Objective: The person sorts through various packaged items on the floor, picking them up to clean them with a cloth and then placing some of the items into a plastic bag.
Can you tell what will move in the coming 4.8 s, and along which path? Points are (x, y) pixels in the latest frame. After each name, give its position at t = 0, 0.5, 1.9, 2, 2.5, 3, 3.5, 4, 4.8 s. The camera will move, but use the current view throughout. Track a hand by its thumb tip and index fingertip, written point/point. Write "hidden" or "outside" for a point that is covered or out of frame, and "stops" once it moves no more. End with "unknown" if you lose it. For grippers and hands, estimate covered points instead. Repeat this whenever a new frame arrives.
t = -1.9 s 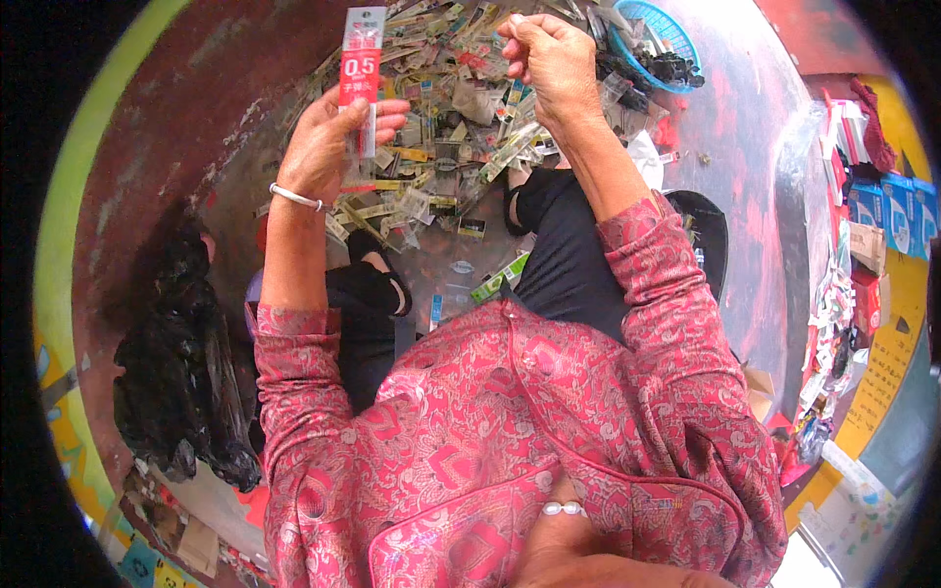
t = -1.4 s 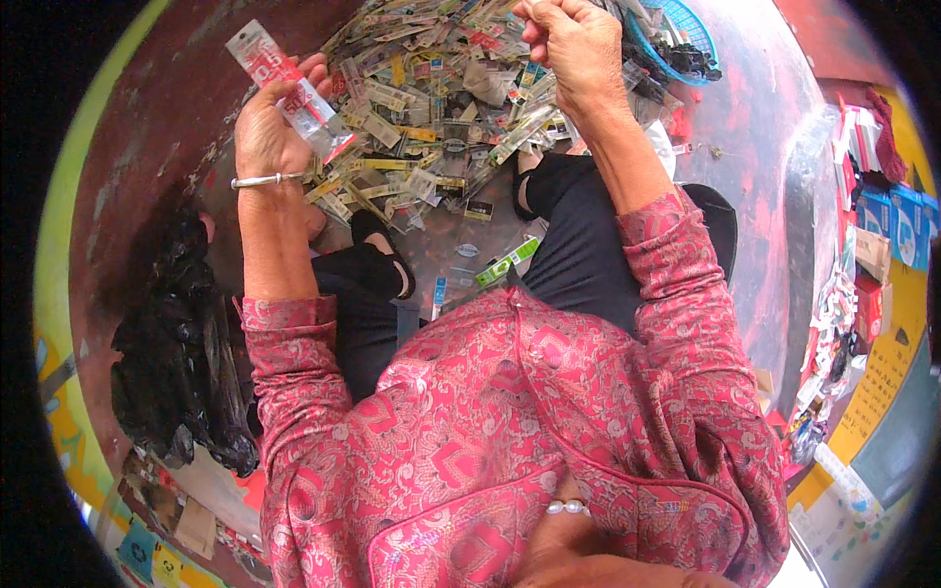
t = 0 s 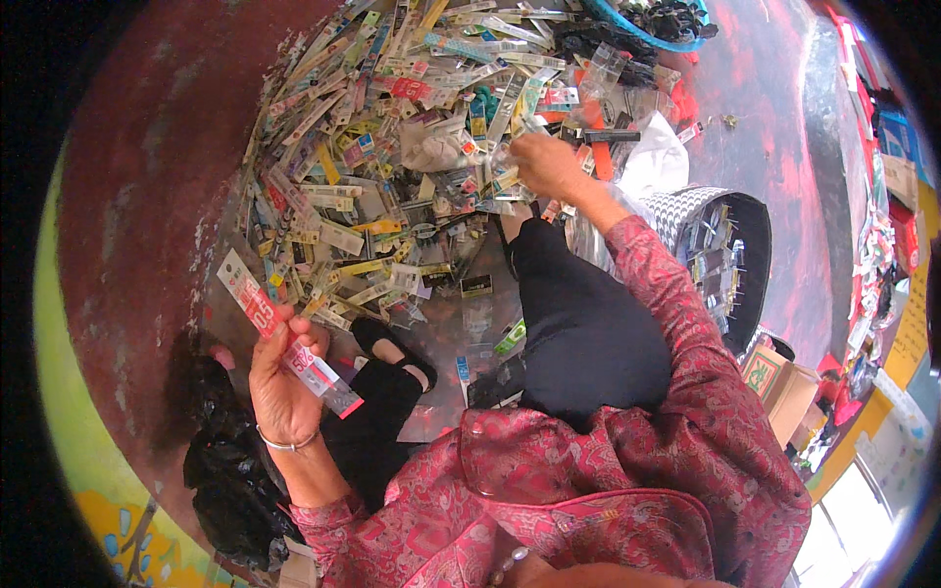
bunch of red and white pen refill packets: (290, 335) (310, 326) (332, 308) (328, 303) (337, 288) (340, 309) (347, 315) (349, 320) (354, 322)
pale pink refill packet: hidden hidden (437, 97) (412, 122) (339, 297) (342, 313) hidden hidden hidden
left hand: (277, 328)/(286, 303) (297, 319)/(307, 298) (326, 297)/(335, 284) (325, 286)/(332, 278) (331, 275)/(348, 267) (330, 278)/(344, 266) (352, 286)/(352, 269) (341, 286)/(354, 271) (356, 290)/(364, 275)
right hand: (522, 163)/(520, 150) (513, 140)/(508, 145) (458, 129)/(457, 139) (445, 153)/(445, 162) (375, 309)/(388, 308) (537, 161)/(538, 174) (534, 166)/(532, 161) (555, 194)/(554, 191) (522, 127)/(519, 121)

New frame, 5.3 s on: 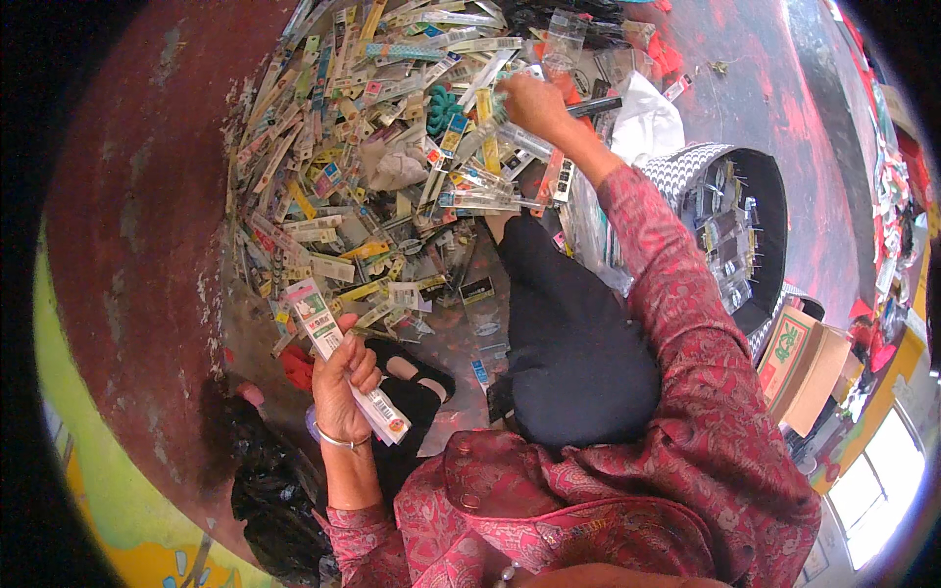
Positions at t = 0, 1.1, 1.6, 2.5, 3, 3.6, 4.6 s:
bunch of red and white pen refill packets: (346, 362) (348, 359) (320, 345) (347, 334) (395, 354) (233, 465) (188, 405)
red and clear refill packet: hidden (492, 138) (429, 166) (338, 329) hidden hidden hidden
left hand: (347, 337)/(353, 315) (351, 336)/(356, 313) (337, 335)/(336, 321) (345, 319)/(362, 296) (397, 341)/(413, 310) (204, 466)/(197, 437) (246, 428)/(243, 400)
right hand: (508, 99)/(501, 94) (532, 144)/(521, 136) (499, 159)/(485, 156) (432, 171)/(429, 169) (349, 283)/(346, 263) (265, 373)/(289, 368) (212, 466)/(227, 404)

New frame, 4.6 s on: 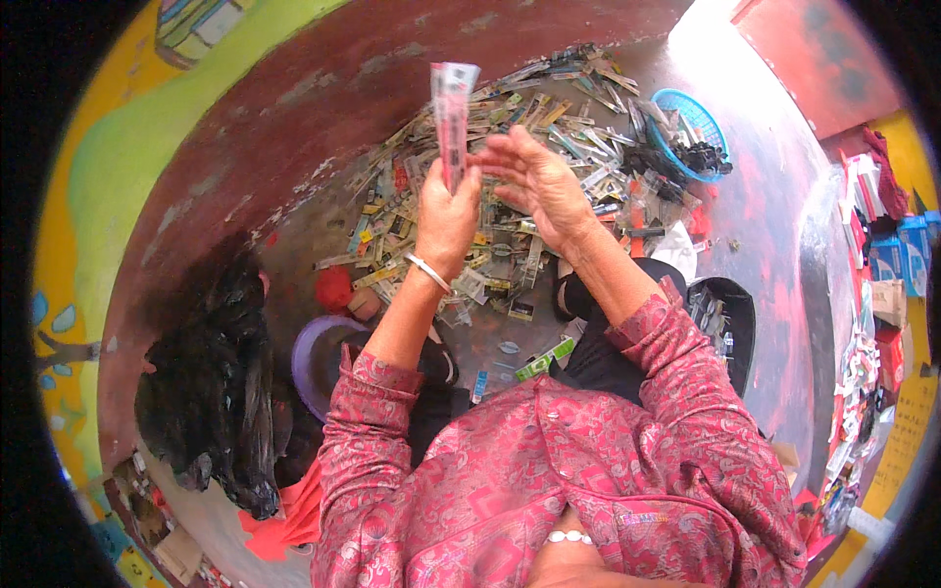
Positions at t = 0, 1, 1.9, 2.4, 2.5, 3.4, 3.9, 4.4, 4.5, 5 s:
bunch of red and white pen refill packets: (453, 129) (528, 188) (479, 172) (489, 179) (490, 183) (480, 180) (472, 186) (468, 190) (466, 187) (491, 162)
crumpled off-white cloth: (515, 193) (515, 193) (515, 193) (515, 193) (515, 193) (515, 193) (515, 193) (512, 175) (547, 130) (517, 142)
left hand: (476, 169)/(475, 164) (529, 227)/(536, 234) (484, 187)/(490, 187) (491, 195)/(494, 196) (491, 198)/(495, 199) (485, 193)/(489, 197) (484, 199)/(485, 206) (476, 203)/(477, 205) (475, 195)/(475, 196) (499, 208)/(504, 202)
right hand: (517, 133)/(488, 149) (533, 126)/(498, 116) (612, 275)/(604, 274) (590, 267)/(593, 270) (578, 253)/(581, 256) (584, 229)/(582, 225) (521, 169)/(519, 158) (511, 172)/(514, 166) (540, 129)/(540, 123) (466, 177)/(487, 164)

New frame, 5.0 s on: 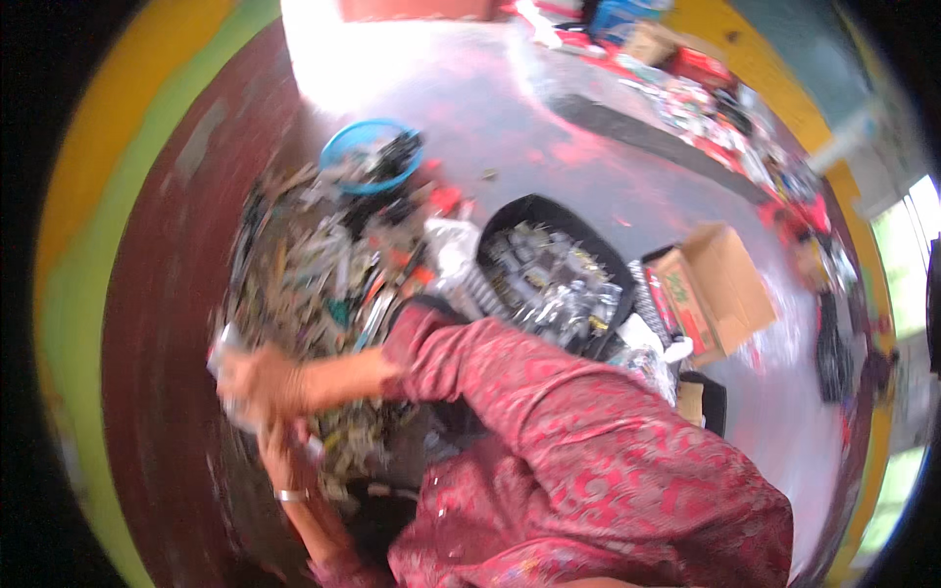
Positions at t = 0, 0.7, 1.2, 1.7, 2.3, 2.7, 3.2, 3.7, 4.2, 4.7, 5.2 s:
bunch of red and white pen refill packets: (243, 390) (267, 417) (266, 416) (272, 402) (271, 405) (278, 416) (260, 411) (273, 412) (281, 416) (243, 431) (232, 430)
crumpled off-white cloth: (235, 367) (274, 286) (283, 362) (296, 356) (300, 360) (257, 371) (295, 344) (306, 359) (315, 362) (277, 402) (320, 371)
left hand: (275, 411)/(277, 399) (285, 430)/(295, 411) (271, 426)/(297, 400) (267, 417)/(291, 394) (287, 416)/(289, 397) (292, 415)/(294, 399) (276, 422)/(278, 398) (270, 422)/(282, 398) (294, 430)/(290, 398) (260, 414)/(252, 404) (238, 424)/(229, 406)
right hand: (242, 414)/(242, 394) (237, 283)/(243, 278) (233, 369)/(239, 381) (248, 375)/(238, 362) (240, 352)/(240, 348) (242, 383)/(235, 366) (241, 347)/(256, 348) (259, 395)/(256, 386) (257, 394)/(263, 394) (247, 417)/(246, 400) (262, 386)/(285, 385)

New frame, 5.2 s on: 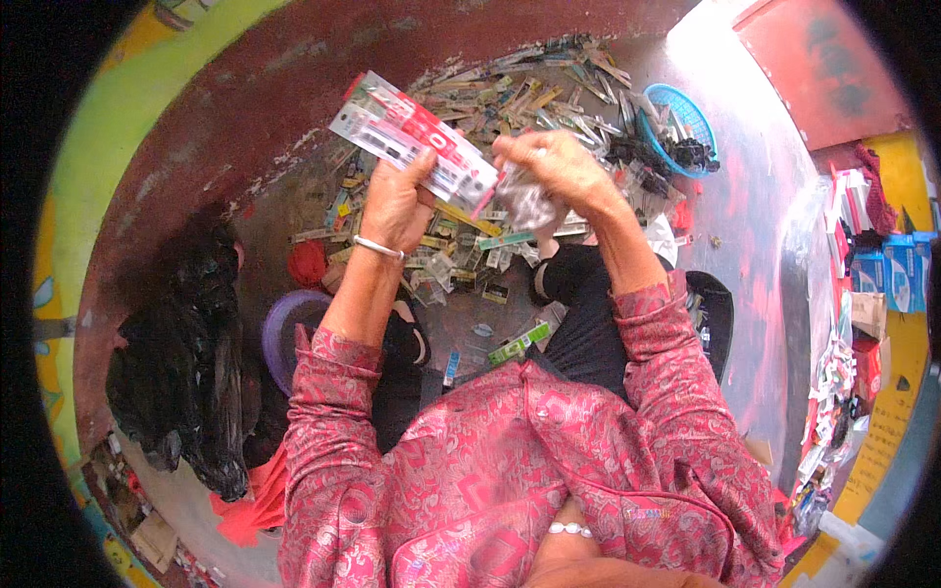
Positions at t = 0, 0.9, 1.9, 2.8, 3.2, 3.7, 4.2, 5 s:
bunch of red and white pen refill packets: (415, 144) (423, 157) (421, 147) (421, 153) (434, 162) (459, 186) (393, 171) (424, 149)
crumpled off-white cloth: (529, 200) (510, 223) (511, 225) (512, 231) (513, 150) (547, 100) (464, 225) (493, 249)
left hand: (433, 148)/(436, 128) (446, 154)/(443, 143) (430, 147)/(440, 123) (410, 137)/(437, 121) (453, 157)/(452, 144) (473, 186)/(479, 175) (387, 139)/(402, 136) (417, 131)/(434, 128)
right hand: (498, 153)/(503, 174) (469, 190)/(478, 197) (474, 183)/(470, 192) (472, 191)/(470, 201) (508, 102)/(506, 116) (551, 50)/(551, 58) (461, 208)/(468, 193) (451, 219)/(448, 222)

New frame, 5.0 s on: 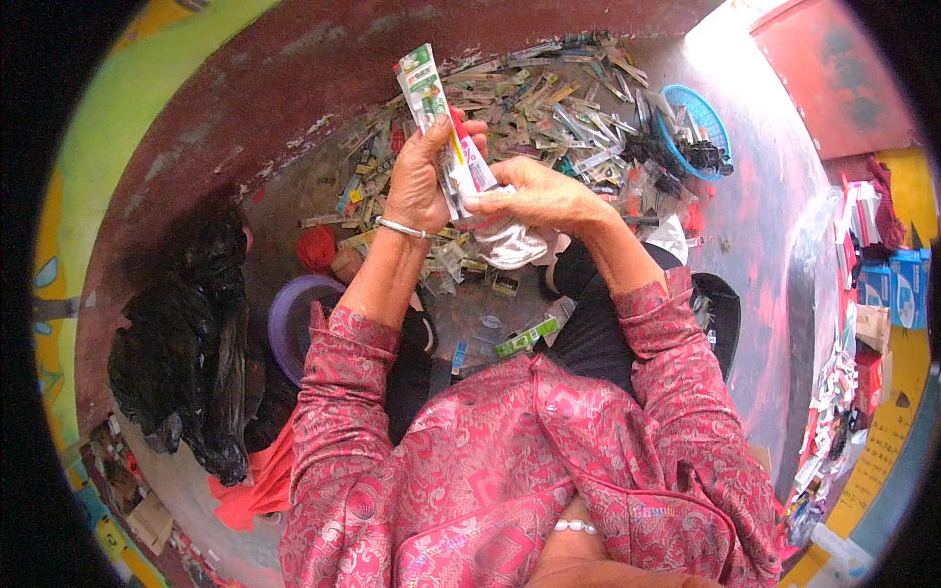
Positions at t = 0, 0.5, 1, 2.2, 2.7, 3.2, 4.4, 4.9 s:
bunch of red and white pen refill packets: (447, 135) (453, 122) (464, 143) (504, 178) (449, 158) (456, 166) (455, 174) (447, 190)
crumpled off-white cloth: (512, 240) (565, 199) (508, 160) (563, 157) (556, 138) (515, 151) (510, 149) (504, 168)
left hand: (441, 117)/(458, 116) (482, 133)/(480, 117) (476, 143)/(502, 130) (513, 202)/(527, 196) (459, 138)/(476, 142) (463, 144)/(473, 147) (472, 150)/(469, 156) (469, 166)/(471, 168)
right hand: (472, 207)/(468, 210) (480, 205)/(505, 197) (498, 125)/(506, 122) (566, 89)/(557, 106) (579, 74)/(572, 89) (506, 116)/(503, 114) (506, 108)/(508, 117) (514, 154)/(502, 145)

